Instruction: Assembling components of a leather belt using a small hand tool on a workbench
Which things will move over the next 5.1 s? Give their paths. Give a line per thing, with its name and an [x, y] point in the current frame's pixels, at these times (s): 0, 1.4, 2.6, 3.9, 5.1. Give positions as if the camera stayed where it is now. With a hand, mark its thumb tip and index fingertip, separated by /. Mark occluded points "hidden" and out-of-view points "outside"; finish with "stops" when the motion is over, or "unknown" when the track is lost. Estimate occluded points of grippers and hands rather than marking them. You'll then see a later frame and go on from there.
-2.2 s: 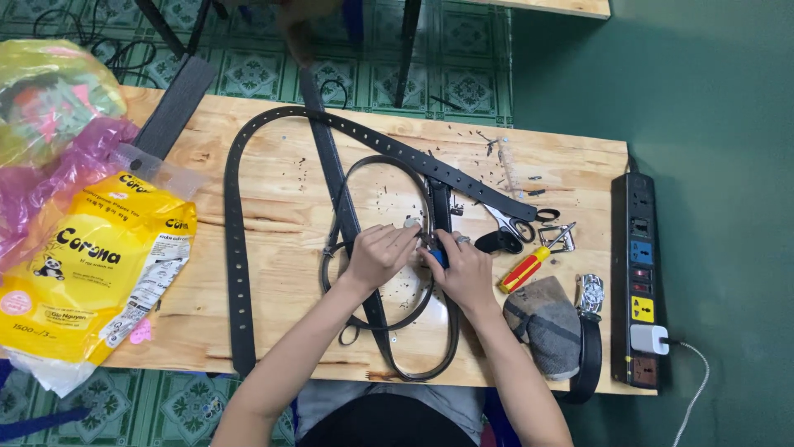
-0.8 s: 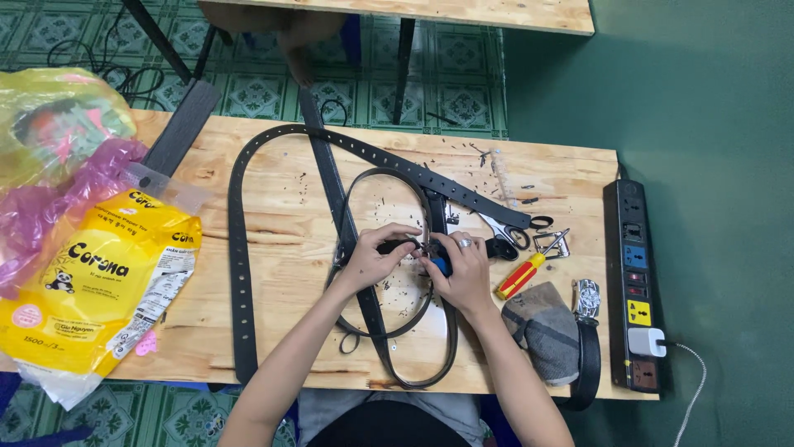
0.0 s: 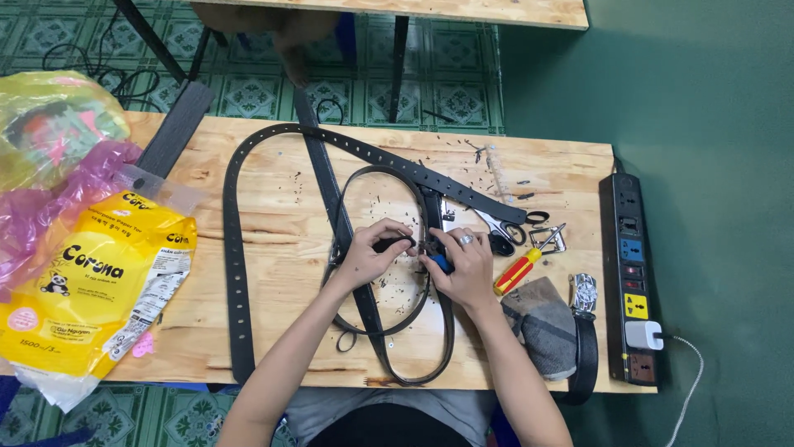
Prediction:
left hand: [411, 240]/[415, 234] [410, 243]/[409, 223] [399, 227]/[396, 221] [403, 234]/[396, 229] [404, 233]/[396, 224]

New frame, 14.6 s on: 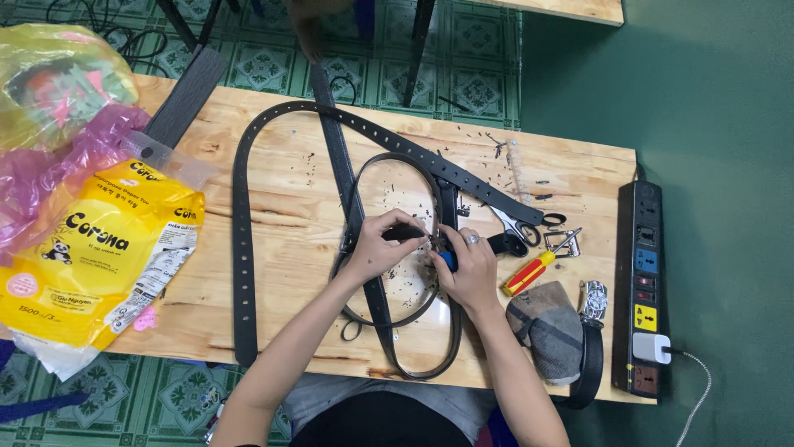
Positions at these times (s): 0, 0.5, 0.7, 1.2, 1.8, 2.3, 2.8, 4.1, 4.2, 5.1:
blue-handled cutting pliers: [445, 255] [445, 254] [450, 252] [445, 251] [450, 257] [451, 256] [454, 250] [458, 251] [456, 250] [466, 237]
left hand: [425, 237]/[420, 227] [424, 233]/[421, 224] [420, 227]/[417, 218] [427, 239]/[434, 230] [428, 246]/[437, 252] [428, 252]/[434, 251] [418, 237]/[427, 237] [413, 231]/[415, 238] [415, 230]/[416, 234] [395, 205]/[404, 196]
right hand: [428, 250]/[440, 227] [432, 249]/[444, 235] [433, 247]/[446, 234] [433, 252]/[441, 231] [434, 259]/[437, 232] [438, 259]/[439, 232] [442, 252]/[449, 229] [440, 240]/[453, 222] [440, 241]/[452, 223] [452, 233]/[474, 220]

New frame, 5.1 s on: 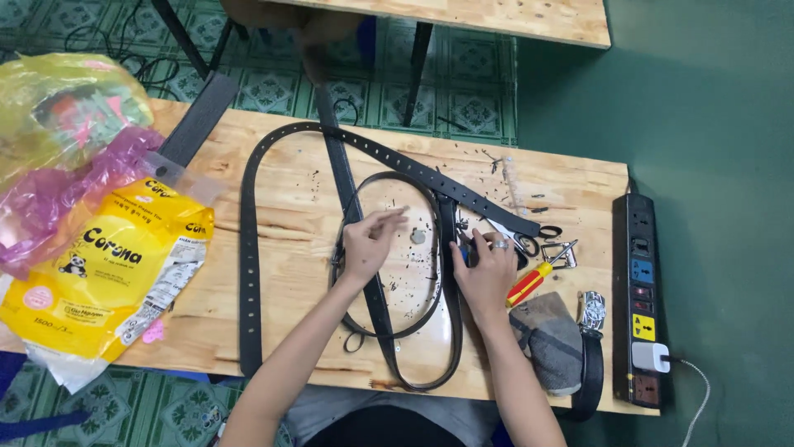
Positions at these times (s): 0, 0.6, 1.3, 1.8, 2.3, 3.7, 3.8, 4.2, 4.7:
left hand: [397, 218]/[405, 209] [357, 195]/[411, 190] [352, 200]/[381, 213] [388, 264]/[407, 282] [370, 324]/[400, 326] outside/[455, 443] [439, 406]/[445, 427] [363, 216]/[364, 208] [382, 218]/[380, 201]
right hand: [452, 245]/[473, 231] [445, 242]/[465, 217] [471, 207]/[496, 186] [479, 249]/[486, 234] [507, 302]/[508, 303] [485, 307]/[484, 296] [488, 305]/[487, 296] [488, 259]/[494, 247] [460, 240]/[461, 234]

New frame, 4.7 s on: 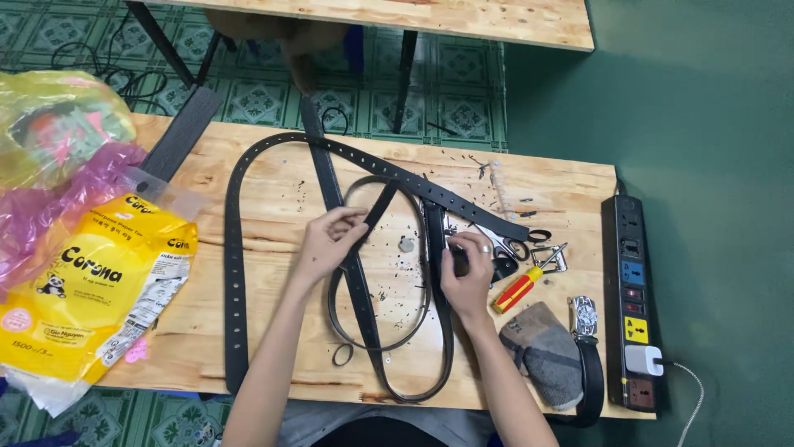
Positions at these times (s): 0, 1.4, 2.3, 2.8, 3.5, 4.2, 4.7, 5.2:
thin black leather belt: [424, 233] [427, 235] [411, 253] [397, 256] [435, 241] [404, 264] [410, 275] [414, 262]
left hand: [367, 228]/[365, 211] [386, 246]/[382, 218] [393, 255]/[396, 228] [390, 248]/[389, 219] [374, 235]/[375, 210] [395, 253]/[392, 226] [352, 226]/[358, 212] [325, 231]/[304, 206]
right hand: [446, 248]/[447, 242] [488, 241]/[493, 222] [420, 268]/[437, 224] [408, 283]/[406, 243] [410, 273]/[414, 283] [385, 305]/[370, 295] [410, 284]/[403, 279] [429, 266]/[425, 251]

